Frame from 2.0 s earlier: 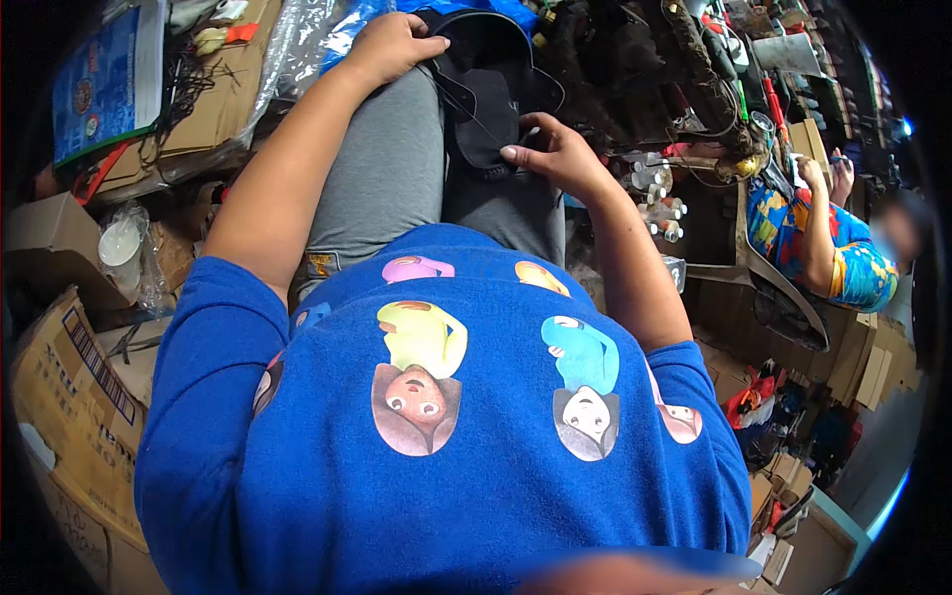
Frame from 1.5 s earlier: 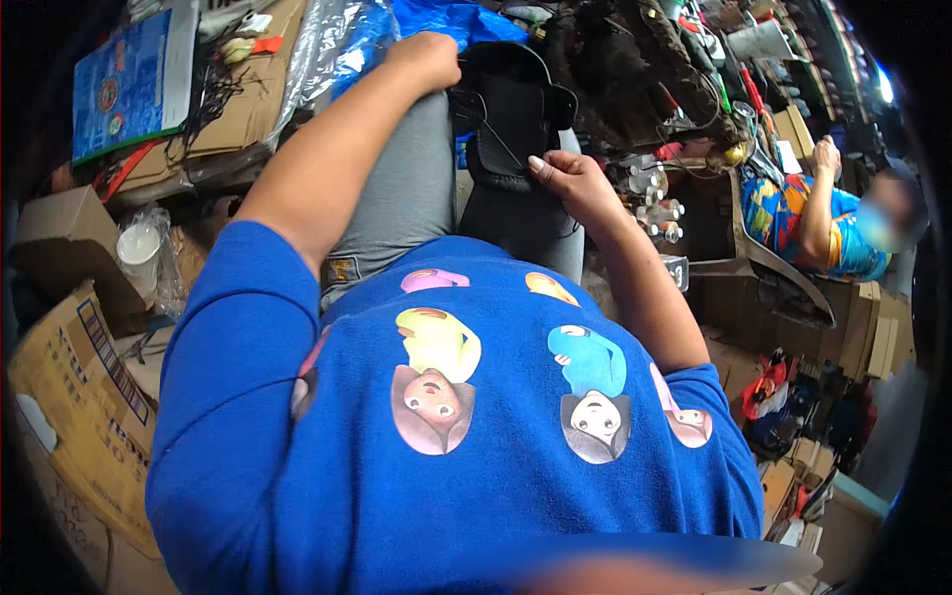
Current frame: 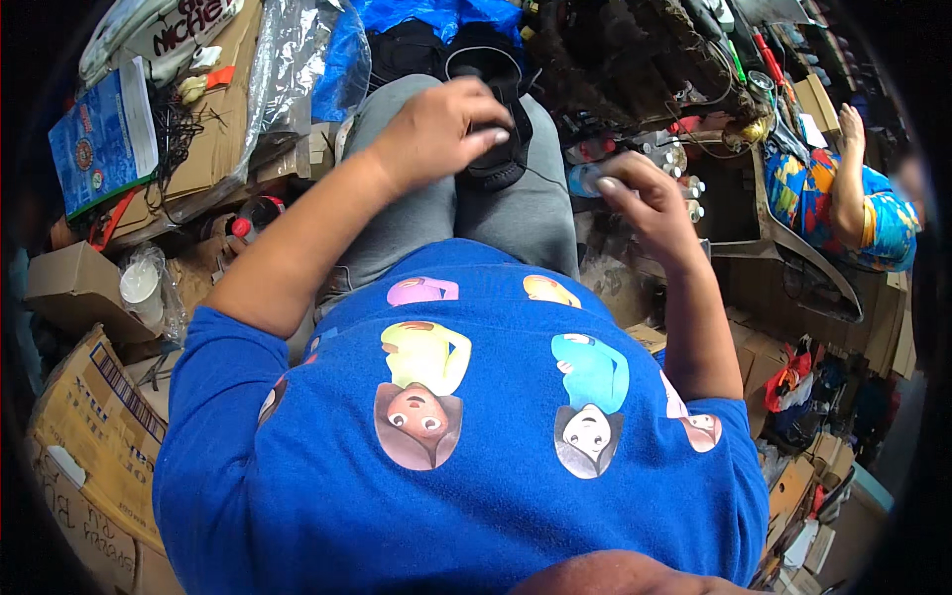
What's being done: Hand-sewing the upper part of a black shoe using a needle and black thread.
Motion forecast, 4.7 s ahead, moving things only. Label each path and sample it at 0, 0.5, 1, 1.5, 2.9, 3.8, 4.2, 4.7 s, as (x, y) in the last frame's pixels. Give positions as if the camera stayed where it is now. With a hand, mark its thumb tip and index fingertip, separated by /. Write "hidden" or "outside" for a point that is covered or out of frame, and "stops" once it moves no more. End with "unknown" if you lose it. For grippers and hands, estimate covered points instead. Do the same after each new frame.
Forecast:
black thread: (544, 177) (542, 178) (538, 173) (546, 177) (534, 186) (530, 185) (524, 182) (534, 179)
metal sewing needle: hidden (537, 161) (525, 157) (537, 164) (510, 167) (508, 166) (492, 155) (489, 157)
metal sewing needle: hidden hidden hidden hidden (495, 161) (501, 170) (518, 167) (529, 160)
left hand: (503, 143)/(507, 128) (517, 144)/(521, 133) (505, 142)/(524, 143) (509, 157)/(534, 152) (458, 157)/(484, 153) (481, 169)/(495, 164) (486, 166)/(486, 156) (473, 151)/(473, 143)
right hand: (595, 186)/(595, 183) (563, 177)/(549, 160) (549, 167)/(538, 151) (562, 175)/(547, 165) (557, 177)/(527, 165) (545, 189)/(522, 167) (524, 172)/(517, 155) (544, 168)/(547, 167)

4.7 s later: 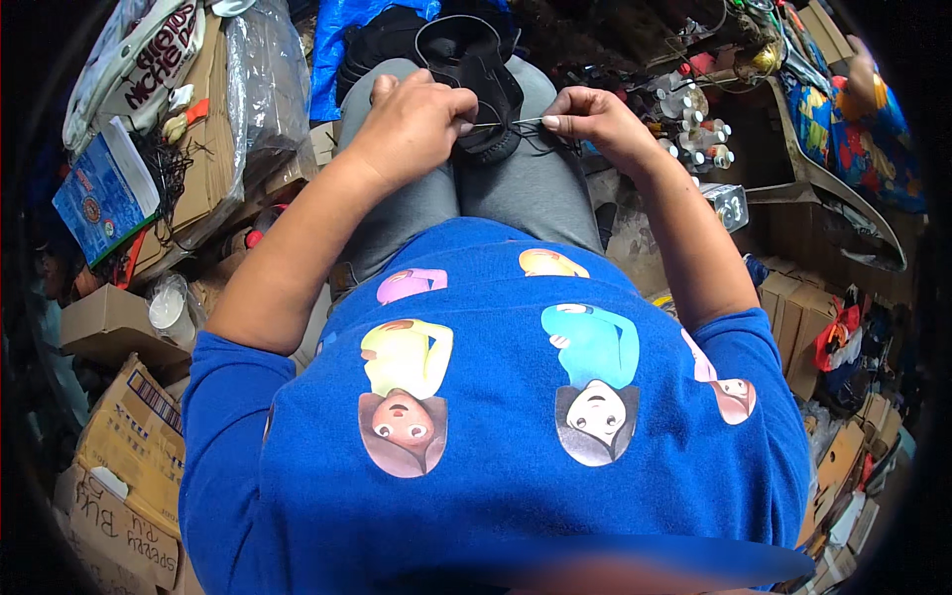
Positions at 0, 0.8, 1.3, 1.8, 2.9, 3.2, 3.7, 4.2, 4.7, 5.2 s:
black thread: (535, 140) (517, 127) (489, 123) (478, 122) (534, 130) (526, 139) (519, 146) (506, 140) (490, 127) (515, 129)
metal sewing needle: (482, 125) (372, 124) (302, 131) (300, 135) hidden hidden hidden hidden hidden hidden
metal sewing needle: (528, 120) (522, 124) (609, 108) (608, 150) (524, 122) (513, 131) (505, 130) (497, 129) hidden hidden
left hand: (464, 122)/(463, 114) (473, 129)/(485, 122) (288, 134)/(291, 127) (267, 156)/(263, 147) (497, 122)/(501, 114) (492, 123)/(505, 118) (480, 130)/(509, 125) (484, 114)/(490, 77) (370, 146)/(356, 147) (353, 50)/(380, 72)
right hand: (545, 126)/(549, 125) (544, 125)/(538, 117) (628, 108)/(622, 113) (624, 150)/(629, 143) (546, 124)/(537, 113) (537, 135)/(526, 122) (545, 135)/(535, 136) (514, 135)/(514, 121) (736, 106)/(678, 61) (624, 188)/(638, 195)

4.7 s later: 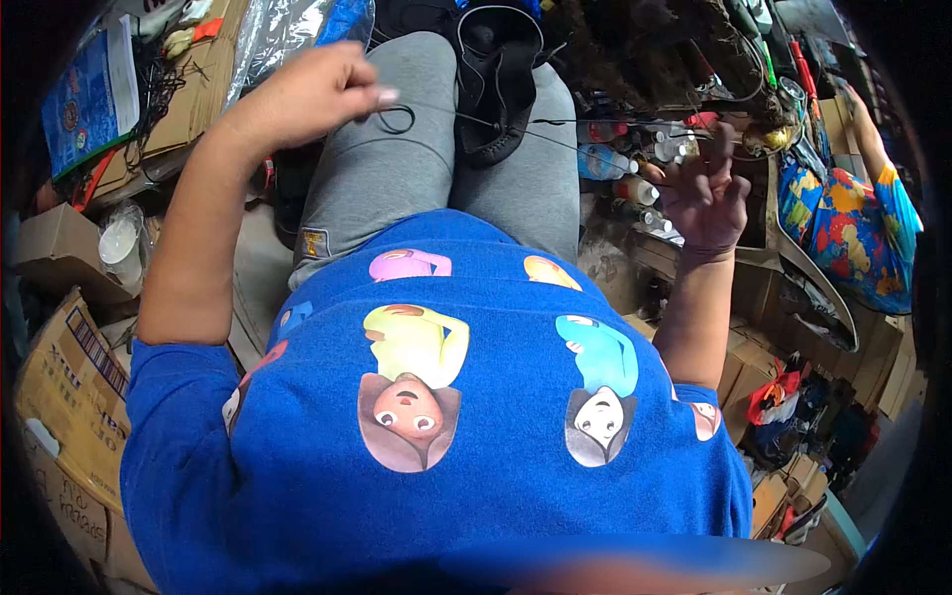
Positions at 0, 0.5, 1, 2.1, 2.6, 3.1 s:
black thread: (506, 128) (521, 135) (481, 101) (489, 106) (529, 147) (547, 156)
left hand: (371, 114)/(355, 111) (388, 9)/(409, 39) (480, 42)/(429, 28) (493, 19)/outside (525, 123)/(519, 102) (526, 118)/(535, 113)
right hand: (745, 177)/(705, 120) (605, 217)/(616, 226) (524, 121)/(531, 73) (527, 130)/(556, 131) (538, 158)/(560, 170) (574, 162)/(562, 140)

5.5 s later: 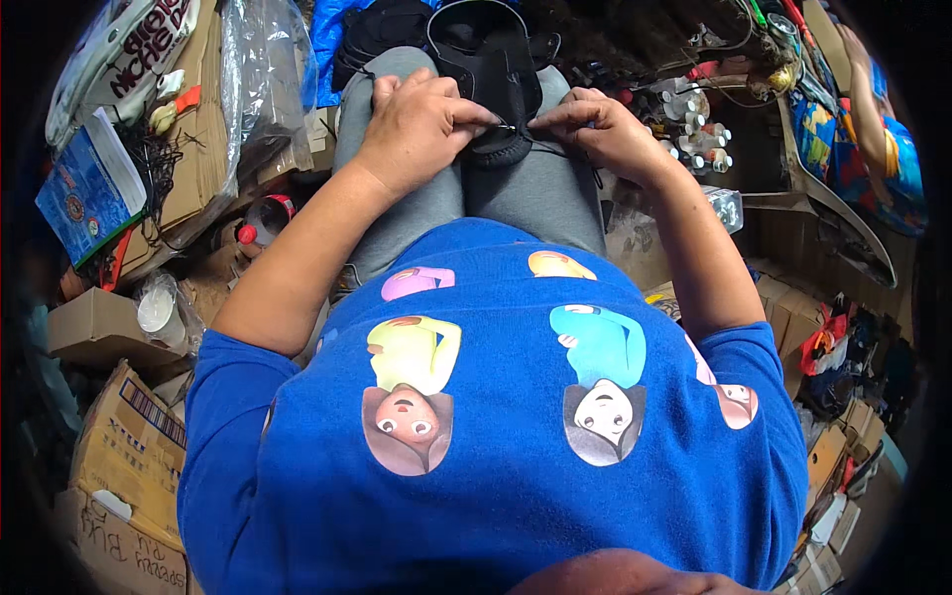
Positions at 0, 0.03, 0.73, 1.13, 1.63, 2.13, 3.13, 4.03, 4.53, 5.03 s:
black thread: (544, 147) (544, 147) (544, 150) (538, 146) (543, 138) (553, 141) (550, 170) (554, 129) (534, 142) (519, 138)
metal sewing needle: (519, 126) (519, 126) (509, 125) (505, 124) (499, 123) hidden hidden hidden hidden hidden
metal sewing needle: (504, 125) (504, 125) (504, 134) (526, 125) (553, 116) (588, 86) hidden (536, 115) (522, 128) hidden
left hand: (472, 131)/(486, 124) (474, 132)/(487, 125) (485, 134)/(485, 123) (504, 132)/(498, 122) (485, 123)/(484, 111) (485, 129)/(501, 126) (540, 159)/(545, 165) (513, 115)/(522, 88) (496, 126)/(521, 118) (492, 115)/(512, 100)
right hand: (572, 136)/(535, 125) (570, 136)/(535, 126) (543, 143)/(527, 121) (524, 129)/(525, 122) (560, 148)/(562, 135) (587, 111)/(599, 107) (614, 37)/(577, 42) (563, 116)/(553, 105) (550, 141)/(535, 128) (532, 135)/(518, 132)

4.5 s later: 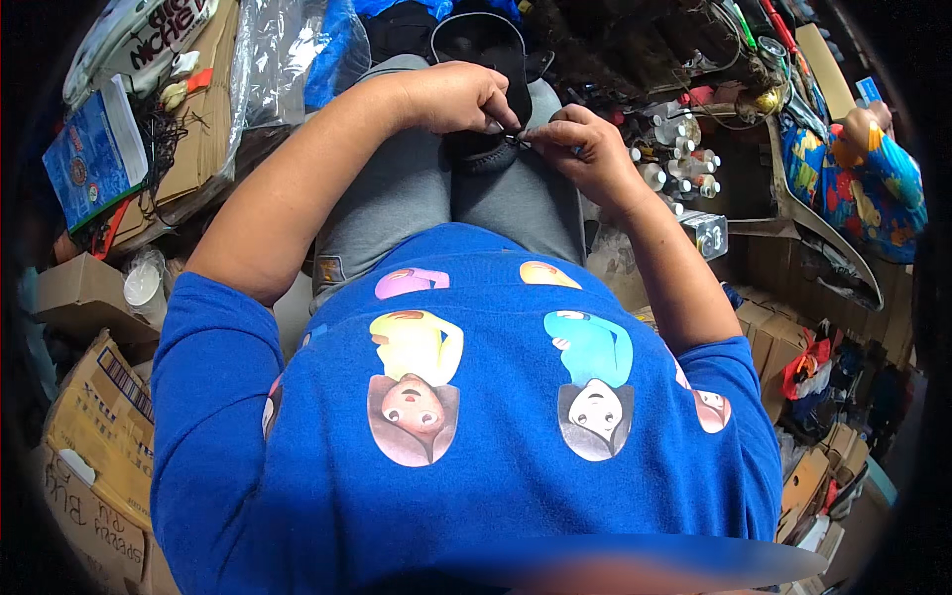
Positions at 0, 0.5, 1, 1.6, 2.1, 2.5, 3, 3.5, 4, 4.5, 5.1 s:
black thread: (527, 149) (513, 145) (499, 135) (500, 136) (524, 136) (524, 136) (524, 136) (524, 133) (535, 137) stops
left hand: (492, 134)/(516, 128) (488, 124)/(509, 110) (415, 160)/(435, 126) (346, 41)/(334, 79) (449, 137)/(442, 120) (477, 180)/(474, 151) (485, 180)/(484, 153) (511, 117)/(518, 92) (509, 115)/(513, 100) (504, 112)/(520, 107) (501, 120)/(526, 107)
right hand: (542, 152)/(528, 138) (525, 144)/(512, 141) (599, 133)/(582, 142) (595, 183)/(614, 194) (697, 254)/(623, 192) (785, 531)/(707, 592) (745, 528)/(684, 581) (526, 148)/(541, 136) (578, 155)/(585, 155) (570, 152)/(550, 131) (562, 145)/(542, 128)

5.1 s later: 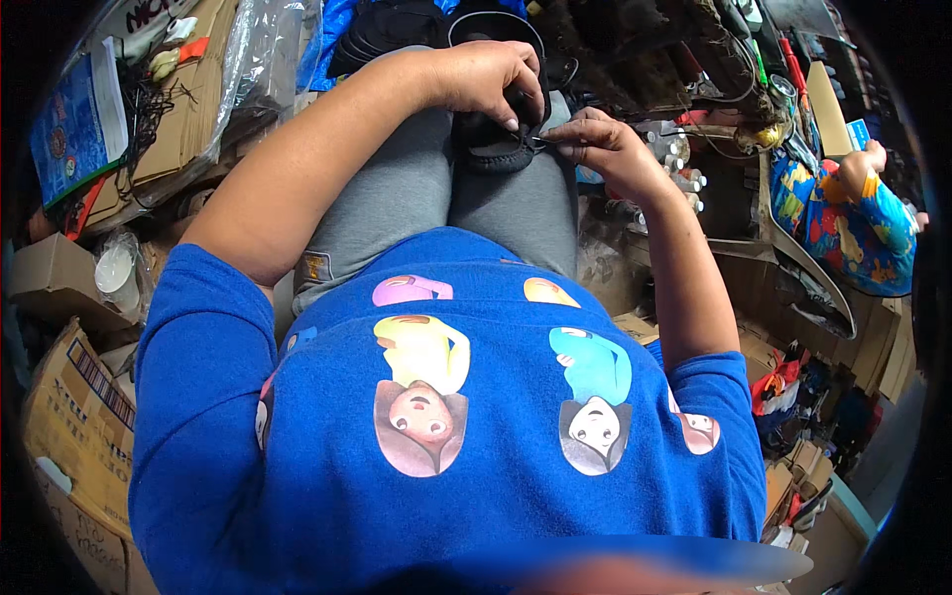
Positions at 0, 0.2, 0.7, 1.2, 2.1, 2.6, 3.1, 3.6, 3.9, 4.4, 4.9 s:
black thread: (538, 149) (524, 145) (491, 128) (473, 118) (525, 148) (522, 145) (532, 143) (545, 161) (557, 122) (524, 134) (494, 104)
metal sewing needle: (533, 140) (507, 133) (507, 136) (504, 134) (510, 134) (497, 127) (490, 132) (489, 134) (488, 134) (488, 135) hidden
metal sewing needle: hidden hidden (468, 111) (478, 130) (498, 132) (520, 136) (539, 134) hidden hidden hidden hidden
left hand: (506, 125)/(533, 114) (503, 126)/(530, 114) (417, 121)/(462, 102) (449, 136)/(461, 126) (477, 126)/(496, 120) (483, 137)/(485, 120) (469, 130)/(475, 119) (489, 134)/(494, 129) (478, 134)/(493, 136) (427, 132)/(450, 130) (529, 204)/(527, 225)
right hand: (565, 156)/(546, 137) (535, 149)/(533, 133) (545, 172)/(526, 148) (550, 172)/(527, 146) (552, 154)/(524, 135) (531, 143)/(525, 127) (552, 146)/(557, 143) (565, 186)/(570, 170) (605, 111)/(604, 95) (566, 140)/(551, 135) (575, 102)/(548, 116)

